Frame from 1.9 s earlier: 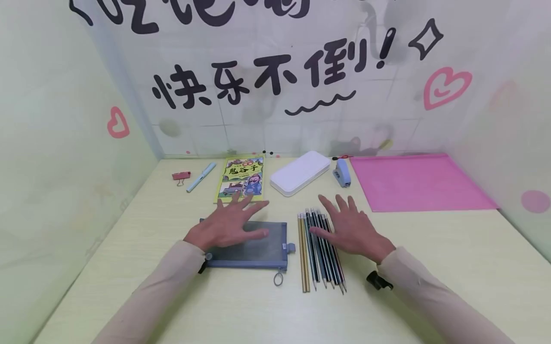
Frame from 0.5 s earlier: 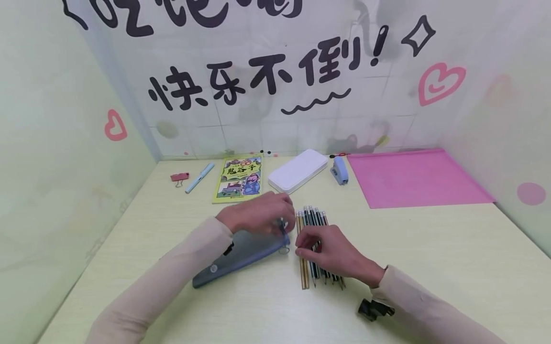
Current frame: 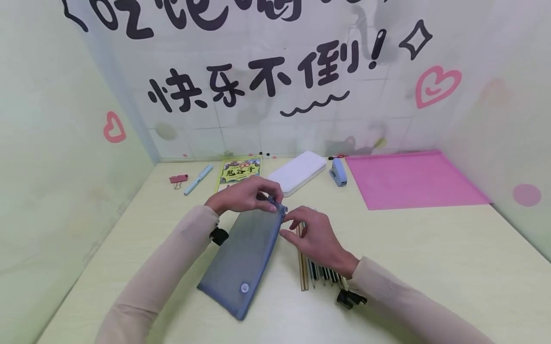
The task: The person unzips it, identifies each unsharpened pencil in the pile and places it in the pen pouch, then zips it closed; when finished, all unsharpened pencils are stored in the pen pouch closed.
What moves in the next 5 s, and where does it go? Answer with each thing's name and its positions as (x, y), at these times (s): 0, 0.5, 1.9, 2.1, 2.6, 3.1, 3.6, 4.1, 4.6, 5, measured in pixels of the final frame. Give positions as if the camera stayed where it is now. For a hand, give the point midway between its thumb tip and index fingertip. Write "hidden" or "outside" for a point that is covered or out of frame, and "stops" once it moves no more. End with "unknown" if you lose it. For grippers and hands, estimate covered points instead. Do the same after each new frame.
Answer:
gray-blue mesh pen pouch: (244, 256) (250, 245) (250, 219) (251, 219) (265, 219) (257, 223) (256, 230) (252, 230) (251, 232) (258, 235)
gold unsharpened pencil: (301, 258) (301, 258) (301, 258) (301, 258) (301, 258) (301, 258) (301, 258) (297, 253) (294, 244) (284, 200)
left hand: (279, 210) (277, 193) (254, 168) (252, 166) (270, 182) (264, 202) (266, 207) (262, 206) (262, 208) (269, 210)
right hand: (282, 228) (278, 233) (274, 269) (276, 263) (283, 251) (274, 267) (296, 249) (293, 247) (288, 236) (283, 194)

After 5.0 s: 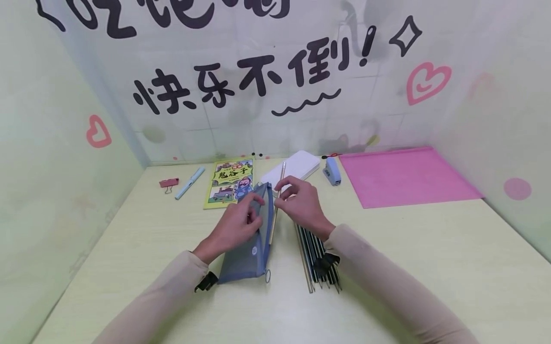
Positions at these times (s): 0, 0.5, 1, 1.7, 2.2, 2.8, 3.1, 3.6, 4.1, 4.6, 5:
gray-blue mesh pen pouch: (251, 239) (254, 237) (257, 239) (256, 230) (256, 232) (257, 233) (259, 233) (262, 233) stops
gold unsharpened pencil: (277, 203) (266, 216) hidden hidden hidden hidden hidden hidden hidden hidden hidden
gold unsharpened pencil: (304, 253) (304, 253) (304, 253) (304, 255) (297, 253) (295, 226) (286, 205) (274, 215) hidden hidden hidden
right hand: (277, 196) (262, 220) (265, 222) (298, 248) (294, 249) (291, 220) (286, 200) (273, 209) (269, 216) (296, 214) (302, 235)

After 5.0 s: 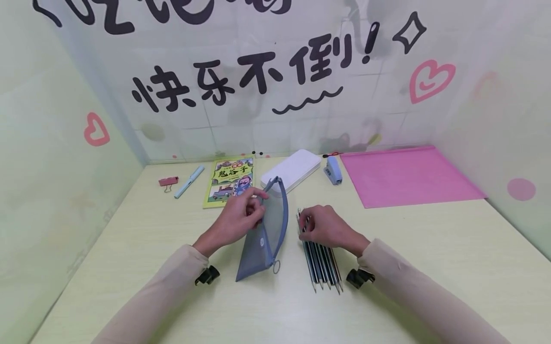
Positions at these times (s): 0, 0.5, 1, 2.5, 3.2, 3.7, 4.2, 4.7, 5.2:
black striped unsharpened pencil: hidden (309, 253) (305, 248) (278, 217) hidden hidden hidden hidden hidden
green sharpened pencil: (307, 252) (304, 252) (289, 255) stops
silver-blue sharpened pencil: hidden hidden hidden hidden hidden (315, 252) (314, 250) (306, 250) (302, 253)
right hand: (303, 236) (306, 242) (303, 246) (277, 213) (283, 214) (308, 228) (315, 238) (311, 241) (309, 244)

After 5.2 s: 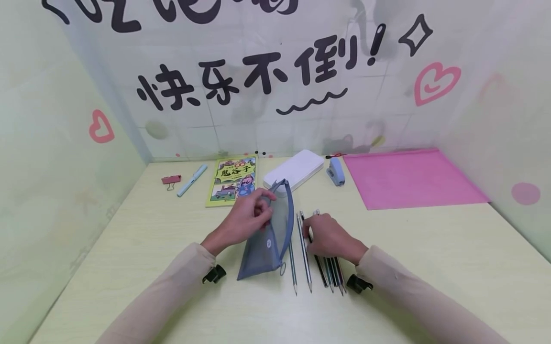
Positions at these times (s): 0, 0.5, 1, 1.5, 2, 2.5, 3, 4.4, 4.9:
black striped unsharpened pencil: (315, 250) (310, 228) (296, 206) (286, 211) (281, 216) hidden hidden hidden hidden
black striped unsharpened pencil: hidden hidden hidden hidden hidden hidden (328, 252) (299, 217) (285, 216)
right hand: (311, 245) (307, 222) (296, 201) (286, 205) (278, 220) (305, 218) (324, 240) (298, 207) (284, 213)

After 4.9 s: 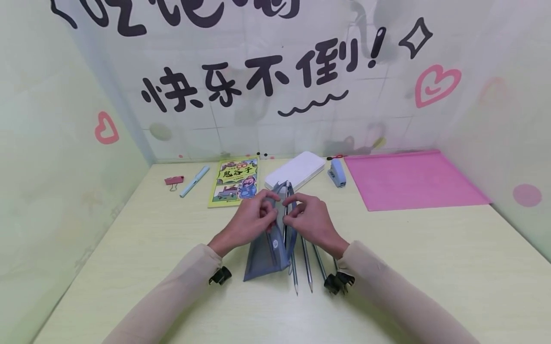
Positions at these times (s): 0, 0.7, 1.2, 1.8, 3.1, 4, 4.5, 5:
gray-blue mesh pen pouch: (271, 236) (274, 237) (275, 236) (272, 235) (269, 231) (268, 221) (263, 218) (260, 220)
left hand: (281, 207) (282, 207) (281, 207) (279, 207) (269, 204) (267, 262) (257, 254) (251, 251)
right hand: (285, 213) (292, 216) (326, 222) (332, 237) (279, 268) (273, 255) (266, 233) (271, 211)

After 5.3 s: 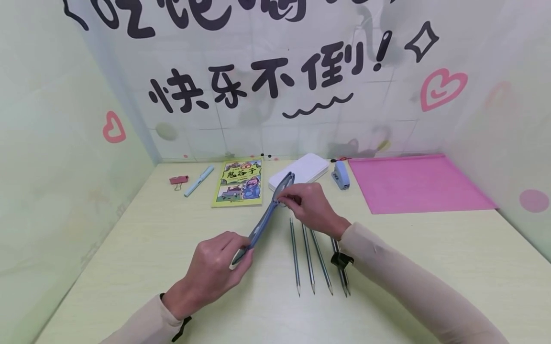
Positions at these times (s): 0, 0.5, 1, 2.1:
gray-blue mesh pen pouch: (263, 221) (263, 221) (264, 222) (236, 220)
left hand: (252, 251) (250, 254) (245, 257) (183, 230)
right hand: (278, 200) (287, 187) (296, 176) (285, 202)

